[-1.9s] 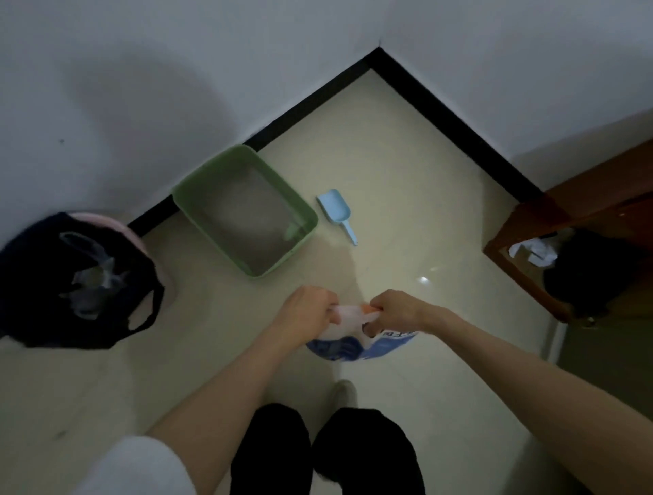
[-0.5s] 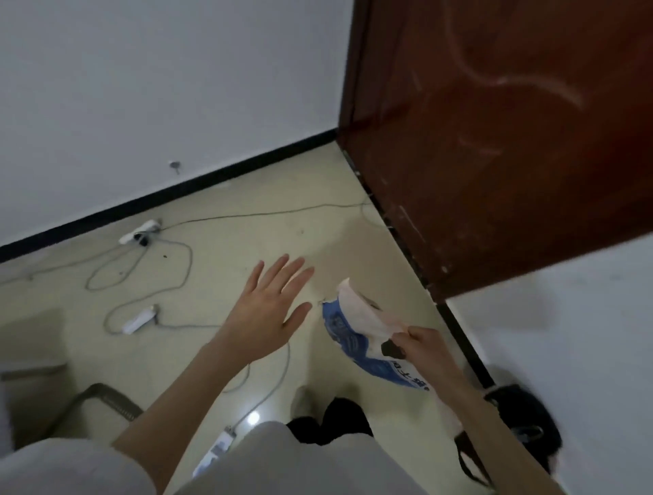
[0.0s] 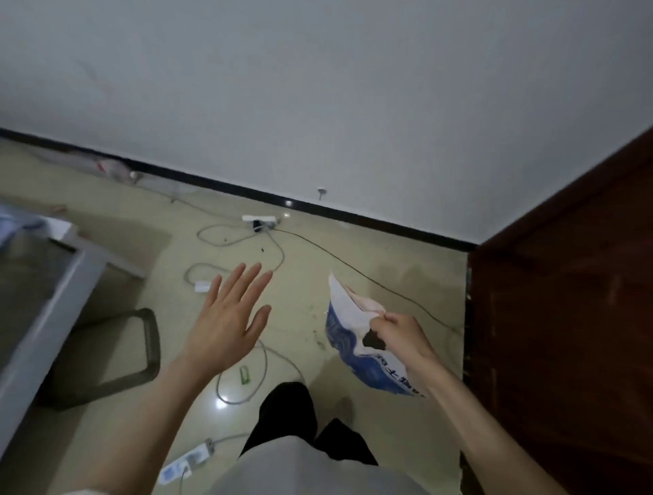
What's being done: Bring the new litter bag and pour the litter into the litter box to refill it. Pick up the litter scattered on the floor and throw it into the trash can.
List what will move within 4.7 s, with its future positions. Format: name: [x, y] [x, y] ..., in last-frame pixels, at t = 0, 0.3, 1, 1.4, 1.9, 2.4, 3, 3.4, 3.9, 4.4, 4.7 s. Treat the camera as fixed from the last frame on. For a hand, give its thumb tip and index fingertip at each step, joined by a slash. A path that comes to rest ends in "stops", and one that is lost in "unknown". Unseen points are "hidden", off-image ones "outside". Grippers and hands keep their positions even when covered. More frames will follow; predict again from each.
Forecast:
blue and white cat litter bag: [365, 342] [308, 284] [160, 165] [147, 172] [153, 174] [137, 160] [148, 161] [148, 161] hidden hidden hidden
left hand: [270, 306]/[268, 273] [175, 250]/[176, 231] outside/[9, 163] [23, 141]/[25, 145] [60, 177]/[59, 178] [58, 154]/[64, 162] outside/[29, 104] [110, 76]/[151, 78] [329, 264]/[385, 265] outside outside
right hand: [374, 327]/[368, 338] [303, 250]/[297, 257] [126, 123]/[119, 120] [115, 140]/[122, 148] [132, 154]/[137, 155] [122, 141]/[124, 142] [53, 80]/[94, 68] [160, 97]/[208, 85] [350, 338]/[428, 373] outside outside

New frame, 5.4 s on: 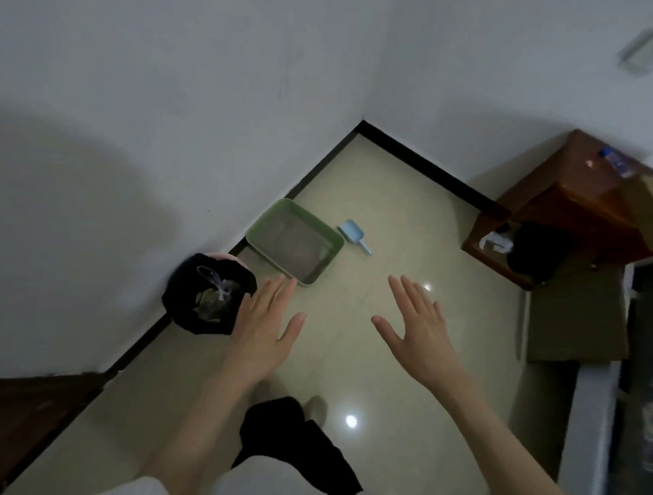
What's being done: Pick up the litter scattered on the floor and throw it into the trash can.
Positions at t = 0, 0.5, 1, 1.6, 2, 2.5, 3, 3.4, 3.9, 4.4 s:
left hand: [301, 313]/[291, 277] [320, 224]/[306, 215] [343, 220]/[326, 219] [347, 300]/[336, 292] [335, 298]/[329, 295] [335, 289]/[322, 284] [338, 289]/[327, 282] [328, 308]/[315, 304] [352, 301]/[340, 294] [349, 308]/[335, 303]
right hand: [376, 313]/[393, 271] [364, 215]/[370, 197] [371, 211]/[365, 195] [363, 282]/[355, 274] [349, 275]/[344, 270] [345, 275]/[340, 266] [339, 277]/[333, 271] [358, 275]/[353, 267] [357, 294]/[350, 286] [354, 306]/[347, 299]

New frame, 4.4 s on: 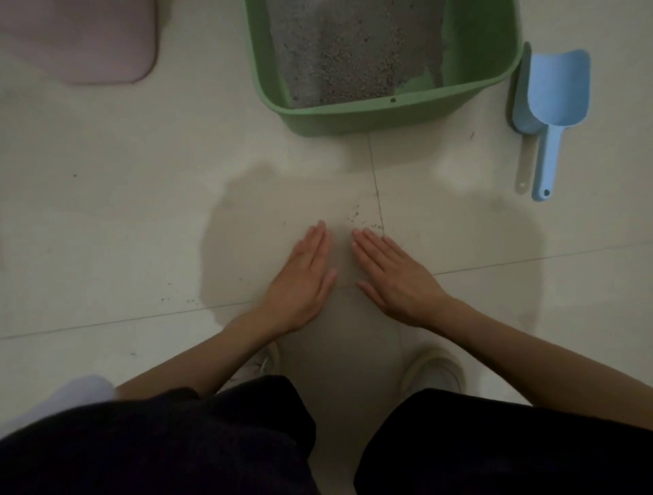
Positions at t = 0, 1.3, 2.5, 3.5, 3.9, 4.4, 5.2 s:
gray litter granules: [363, 219] [350, 214] [358, 214] [379, 206] [365, 206] [366, 214] [362, 220]
left hand: [332, 269]/[323, 228] [290, 265]/[269, 246] [344, 276]/[341, 244] [347, 256]/[354, 222] [341, 262]/[331, 225] [357, 225]/[357, 186] [361, 236]/[335, 215]
right hand: [357, 274]/[363, 246] [345, 263]/[356, 235] [370, 254]/[370, 222] [372, 290]/[371, 261] [382, 249]/[393, 209] [378, 223]/[383, 187] [383, 215]/[393, 219]

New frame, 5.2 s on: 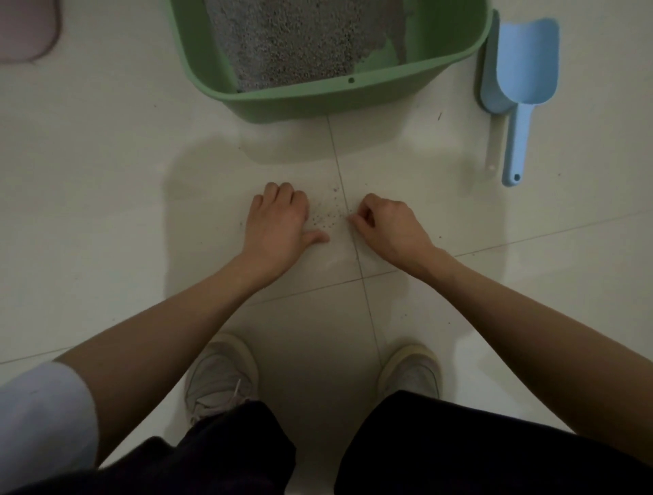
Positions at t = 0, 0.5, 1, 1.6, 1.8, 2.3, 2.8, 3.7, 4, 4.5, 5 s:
left hand: [328, 233]/[299, 211] [315, 232]/[300, 210] [317, 214]/[308, 212] [287, 206]/[302, 205] [317, 217]/[312, 210] [321, 211]/[315, 210] [297, 223]/[294, 221] [285, 211]/[281, 216] [303, 217]/[299, 214] [313, 208]/[310, 208] [291, 196]/[290, 196]
right hand: [350, 209]/[362, 212] [342, 212]/[338, 199] [344, 208]/[347, 208] [361, 193]/[354, 201] [346, 209]/[346, 202] [349, 188]/[348, 197] [358, 216]/[356, 216] [363, 192]/[363, 196] [372, 204]/[367, 203] [330, 215]/[335, 210] [359, 199]/[357, 200]

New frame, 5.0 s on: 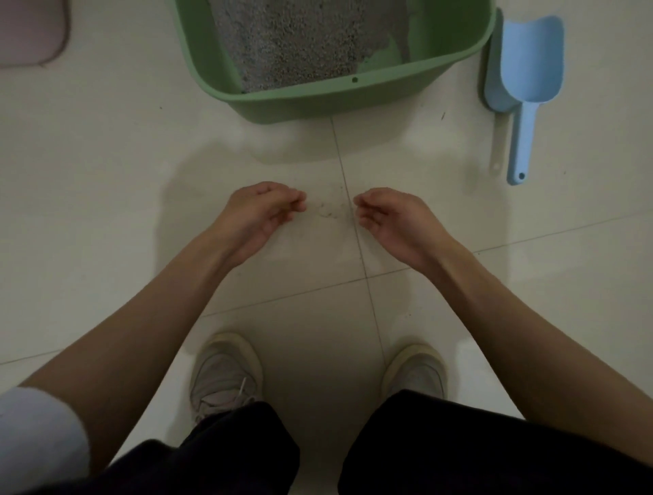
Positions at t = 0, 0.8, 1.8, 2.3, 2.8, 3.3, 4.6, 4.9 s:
gray litter granules: [328, 210] [331, 217] [341, 208] [332, 210] stops
left hand: [295, 196]/[295, 195] [325, 215]/[320, 211] [331, 206]/[326, 208] [306, 202]/[303, 203] [257, 222]/[268, 230] [278, 247]/[267, 239] [227, 204]/[221, 204] [222, 222]/[229, 228]
right hand: [363, 199]/[361, 199] [333, 212]/[337, 208] [376, 234]/[377, 229] [395, 220]/[393, 222] [389, 196]/[391, 194] [402, 204]/[396, 208] [405, 210]/[409, 206] [398, 194]/[394, 201]

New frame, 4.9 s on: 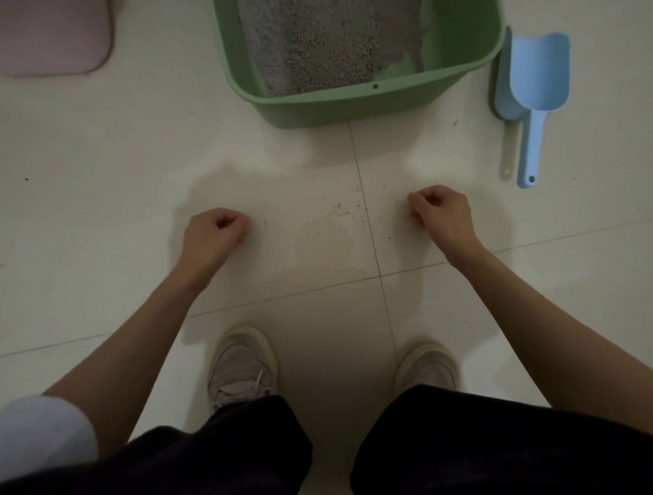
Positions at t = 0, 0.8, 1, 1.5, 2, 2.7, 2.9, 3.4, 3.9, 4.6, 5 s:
left hand: [244, 219]/[251, 224] [317, 194]/[314, 188] [335, 179]/[329, 172] [336, 172]/[335, 176] [321, 182]/[318, 177] [308, 213]/[323, 216] [318, 216]/[329, 217] [328, 209]/[327, 209] [340, 204]/[331, 197] [345, 203]/[338, 207] [301, 198]/[299, 197]
right hand: [412, 195]/[408, 202] [404, 198]/[403, 204] [407, 192]/[406, 195] [386, 185]/[387, 183] [429, 192]/[434, 187] [458, 234]/[456, 236] [452, 232]/[448, 238] [402, 232]/[398, 233] [389, 230]/[390, 235] [380, 214]/[379, 214] [368, 205]/[366, 208]

